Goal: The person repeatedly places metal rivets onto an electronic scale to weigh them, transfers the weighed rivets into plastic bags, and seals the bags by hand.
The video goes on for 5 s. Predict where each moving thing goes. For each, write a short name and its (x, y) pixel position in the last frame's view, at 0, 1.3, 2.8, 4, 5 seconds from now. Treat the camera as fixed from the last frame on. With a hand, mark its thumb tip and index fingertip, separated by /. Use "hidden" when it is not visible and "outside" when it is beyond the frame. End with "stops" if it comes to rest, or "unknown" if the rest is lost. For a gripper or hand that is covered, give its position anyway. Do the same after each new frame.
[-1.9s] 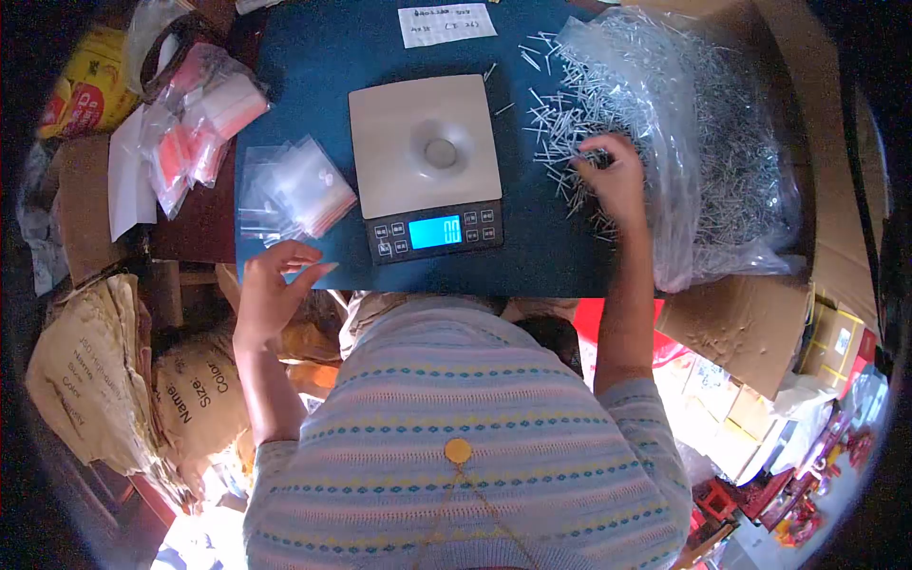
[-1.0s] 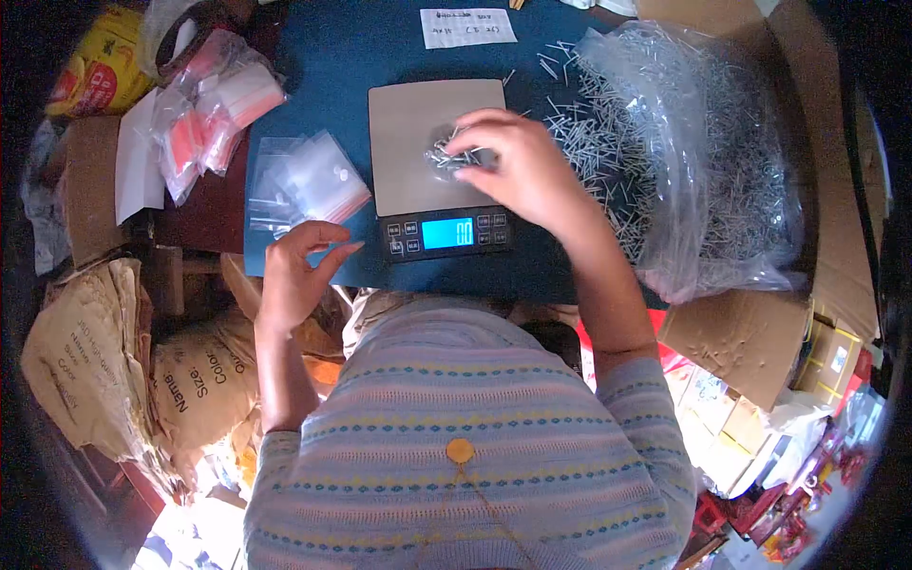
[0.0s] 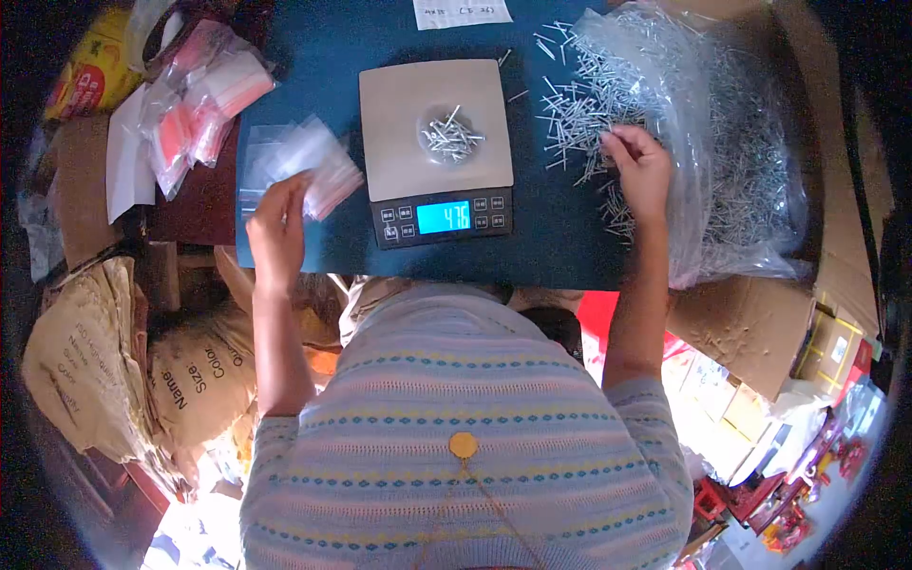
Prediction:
small clear zip bag: (319, 171) (425, 234) (432, 224) hidden hidden
handful of metal rivets: (450, 135) (450, 131) (416, 227) hidden hidden
handful of metal rivets: hidden hidden hidden (570, 136) (454, 144)
left hand: (302, 188)/(303, 172) (431, 256)/(424, 244) (436, 228)/(436, 213) (323, 254)/(318, 241) (333, 210)/(332, 194)
right hand: (601, 137)/(605, 132) (453, 169)/(464, 100) (454, 221)/(471, 210) (565, 154)/(564, 113) (497, 131)/(491, 105)

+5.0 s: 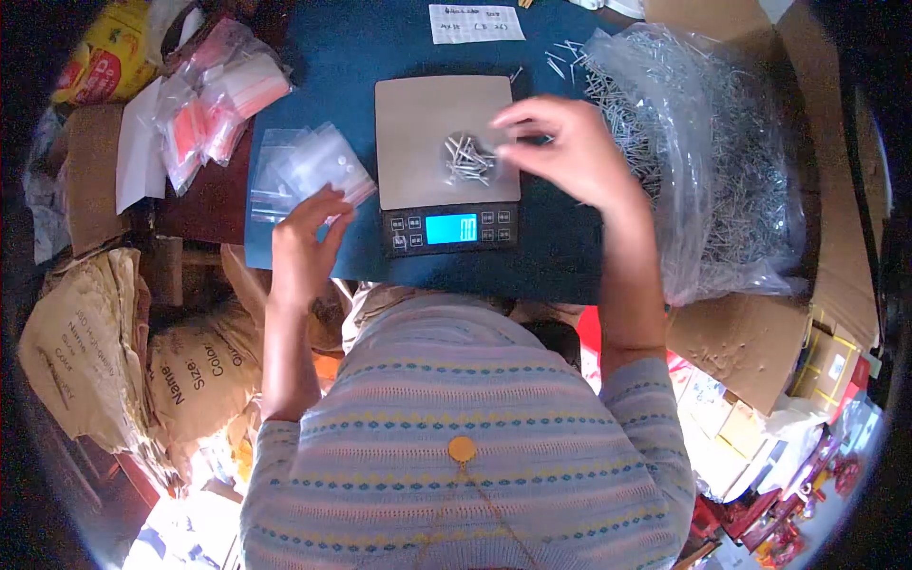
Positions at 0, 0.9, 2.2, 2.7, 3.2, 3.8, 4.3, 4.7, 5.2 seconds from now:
small clear zip bag: (331, 168) (336, 172) (439, 214) (391, 208) (373, 207) (366, 206) (376, 177) (445, 194) (421, 184)
handful of metal rivets: (467, 158) (467, 158) (467, 158) (467, 158) (467, 158) (467, 158) (467, 158) (483, 163) (454, 195)
left hand: (344, 216)/(344, 200) (313, 194)/(308, 180) (417, 227)/(398, 228) (381, 236)/(361, 235) (353, 220)/(349, 225) (352, 218)/(343, 218) (377, 183)/(372, 177) (439, 202)/(450, 191) (414, 186)/(417, 178)
right hand: (508, 148)/(502, 122) (585, 142)/(588, 127) (450, 178)/(458, 177) (461, 173)/(461, 149) (534, 122)/(516, 127) (512, 132)/(520, 127) (465, 194)/(488, 119) (481, 183)/(463, 135) (475, 171)/(495, 116)

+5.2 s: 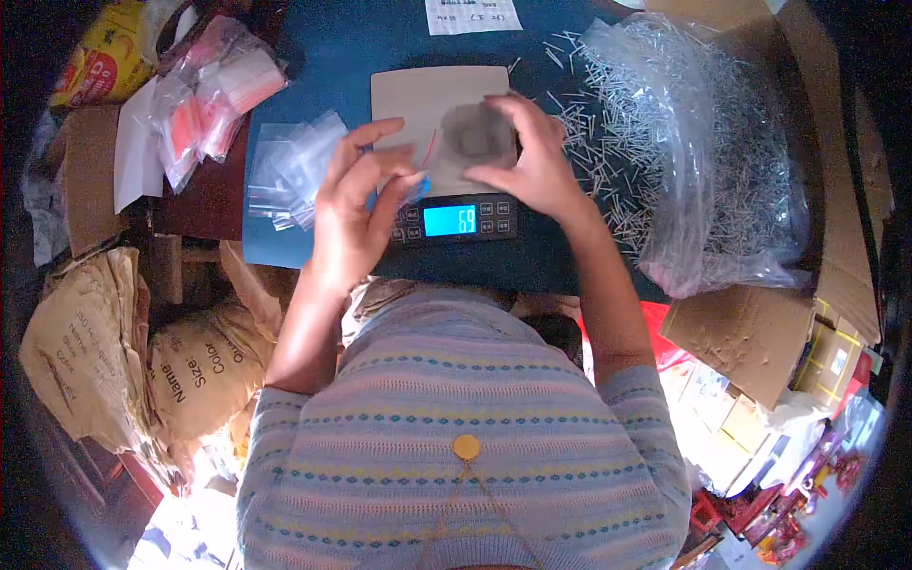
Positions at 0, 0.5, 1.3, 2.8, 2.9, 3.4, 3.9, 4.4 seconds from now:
small clear zip bag: (416, 174) (431, 218) (439, 222) (304, 312) hidden hidden hidden hidden
handful of metal rivets: (450, 185) (420, 222) (436, 226) (301, 317) hidden hidden hidden hidden
handful of metal rivets: hidden hidden hidden hidden (559, 127) (583, 145) (602, 133) (498, 124)
left hand: (410, 177)/(412, 168) (426, 226)/(425, 198) (432, 228)/(433, 215) (311, 303)/(305, 289) (316, 287)/(310, 273) (338, 239)/(337, 225) stops
right hand: (473, 161)/(492, 105) (453, 216)/(461, 209) (462, 218)/(467, 212) (538, 130)/(550, 97) (547, 136)/(555, 110) (569, 161)/(590, 127) (600, 143)/(605, 125) (506, 134)/(500, 109)

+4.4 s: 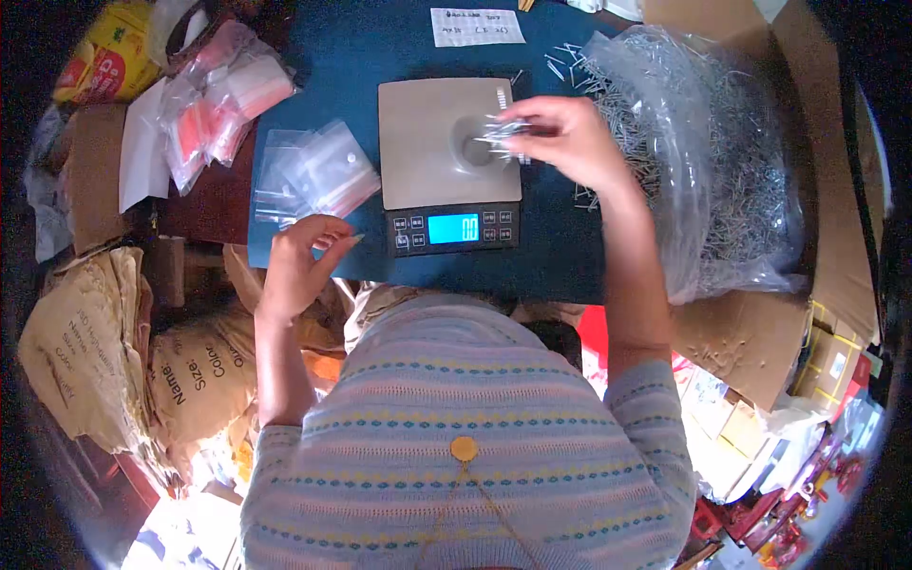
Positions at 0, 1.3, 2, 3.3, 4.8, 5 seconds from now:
small clear plastic weighing cup: (477, 145) (477, 145) (477, 145) (492, 164) (484, 155) (484, 155)
small clear zip bag: (338, 170) (345, 181) (402, 242) (447, 209) (451, 228) (452, 230)
handful of metal rivets: (502, 135) (470, 148) (470, 148) (490, 163) (436, 232) (436, 233)
left hand: (350, 242)/(346, 229) (318, 196)/(334, 170) (392, 230)/(388, 204) (436, 232)/(442, 221) (445, 230)/(443, 215) (446, 233)/(444, 221)
right hand: (509, 145)/(503, 121) (469, 143)/(475, 120) (531, 138)/(531, 128) (487, 200)/(473, 140) (471, 224)/(482, 218) (464, 230)/(479, 224)

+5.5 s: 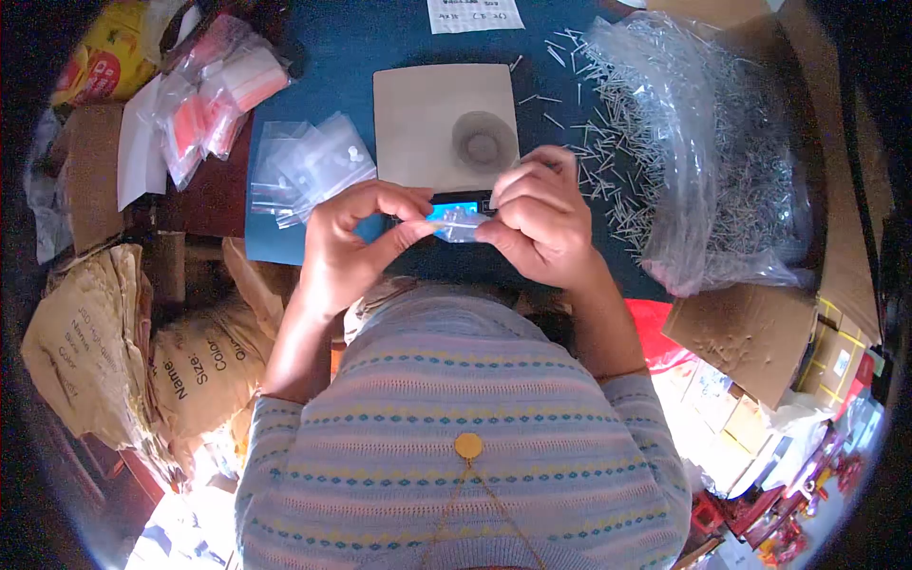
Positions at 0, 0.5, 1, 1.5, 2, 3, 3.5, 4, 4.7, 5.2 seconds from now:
small clear zip bag: (456, 224) (317, 283) hidden hidden hidden hidden hidden hidden hidden hidden
small clear zip bag: (332, 162) (332, 162) (332, 162) (332, 162) (332, 162) (339, 188) (361, 216) (355, 212) (358, 213) (347, 199)
handful of metal rivets: (456, 228) (314, 285) hidden hidden hidden hidden hidden hidden hidden hidden
handful of metal rivets: hidden hidden hidden (595, 154) (585, 150) (477, 137) stops
left hand: (425, 231)/(414, 224) (308, 289)/(302, 285) (362, 233)/(358, 216) (347, 189)/(357, 167) (340, 188)/(342, 175) (335, 192)/(337, 182) (333, 191)/(325, 164) (328, 199)/(330, 190) stops
right hand: (471, 232)/(508, 229) (607, 159)/(626, 133) (603, 135)/(616, 126) (580, 157)/(602, 135) (575, 159)/(577, 136) (496, 132)/(491, 121) (507, 136)/(515, 135) (485, 143)/(499, 135) (585, 108)/(563, 112) (547, 112)/(532, 115)

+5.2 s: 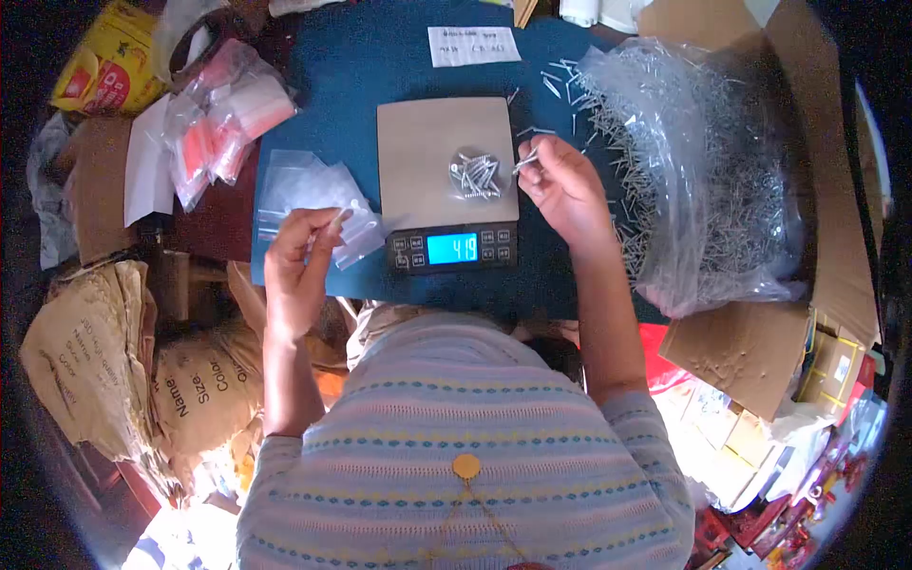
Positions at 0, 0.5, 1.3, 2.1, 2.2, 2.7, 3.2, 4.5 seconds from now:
small clear plastic weighing cup: (476, 174) (476, 174) (476, 174) (476, 174) (484, 173) (460, 183) (496, 141) (451, 184)
small clear zip bag: (355, 232) (382, 229) (502, 294) (407, 226) (423, 217) (449, 208) (430, 195) (445, 298)
handful of metal rivets: (476, 174) (476, 174) (476, 174) (473, 174) (480, 170) (451, 204) hidden (444, 306)
left hand: (336, 229)/(342, 216) (350, 227)/(359, 211) (473, 303)/(461, 294) (396, 224)/(400, 214) (414, 229)/(418, 217) (442, 224)/(451, 214) (420, 211)/(423, 203) (435, 300)/(435, 287)
right hand: (542, 147)/(529, 151) (491, 168)/(488, 142) (484, 254)/(495, 271) (478, 209)/(495, 153) (482, 205)/(496, 151) (476, 215)/(435, 168) (498, 182)/(508, 123) (458, 295)/(465, 288)

